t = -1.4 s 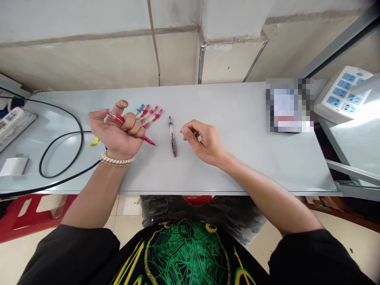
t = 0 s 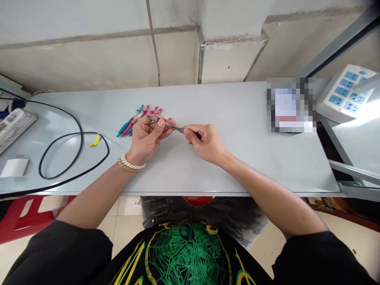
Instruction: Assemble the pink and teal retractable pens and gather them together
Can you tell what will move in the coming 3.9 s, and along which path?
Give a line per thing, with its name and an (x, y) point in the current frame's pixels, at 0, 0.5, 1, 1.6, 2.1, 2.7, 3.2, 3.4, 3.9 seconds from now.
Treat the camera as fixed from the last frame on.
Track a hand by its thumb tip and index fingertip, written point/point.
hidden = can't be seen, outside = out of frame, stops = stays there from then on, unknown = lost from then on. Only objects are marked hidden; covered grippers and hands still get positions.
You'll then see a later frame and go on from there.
black retractable pen: (172, 127) (171, 126) (173, 126) (173, 127) (171, 120) (172, 119) (173, 126) stops
left hand: (165, 119)/(165, 122) (166, 120)/(163, 124) (166, 121)/(164, 123) (167, 120)/(165, 124) (156, 111)/(159, 118) (153, 110)/(156, 116) (164, 116)/(162, 121) (169, 118)/(164, 124) (166, 117)/(159, 123)
right hand: (182, 127)/(190, 144) (183, 127)/(180, 130) (182, 128)/(181, 128) (182, 130)/(175, 129) (193, 123)/(181, 124) (196, 124)/(180, 123) (189, 133)/(176, 129) (187, 132)/(179, 134) (184, 131)/(182, 124)

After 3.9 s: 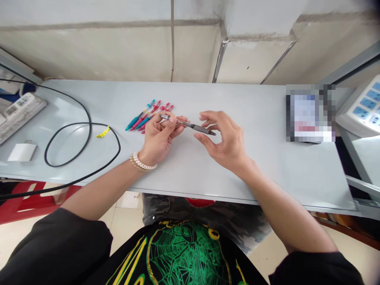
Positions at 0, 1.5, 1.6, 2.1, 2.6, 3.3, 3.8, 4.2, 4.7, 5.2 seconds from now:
black retractable pen: (188, 125) (172, 130) (167, 133) (170, 130) (173, 127) (167, 117) hidden hidden hidden hidden
bunch of pink and teal pens: (146, 116) (146, 116) (146, 116) (146, 116) (146, 116) (155, 114) (159, 124) (167, 125) (162, 146) (158, 129)
left hand: (181, 114)/(172, 120) (170, 106)/(177, 108) (150, 97)/(173, 113) (146, 121)/(152, 123) (177, 129)/(180, 126) (171, 120)/(147, 100) (171, 122)/(165, 114) (168, 128)/(168, 121) (174, 129)/(166, 136) (171, 118)/(160, 126)
right hand: (199, 130)/(197, 123) (183, 143)/(183, 146) (186, 137)/(185, 137) (196, 128)/(196, 136) (197, 134)/(192, 134) (200, 135)/(196, 138) (197, 137)/(195, 141) stops

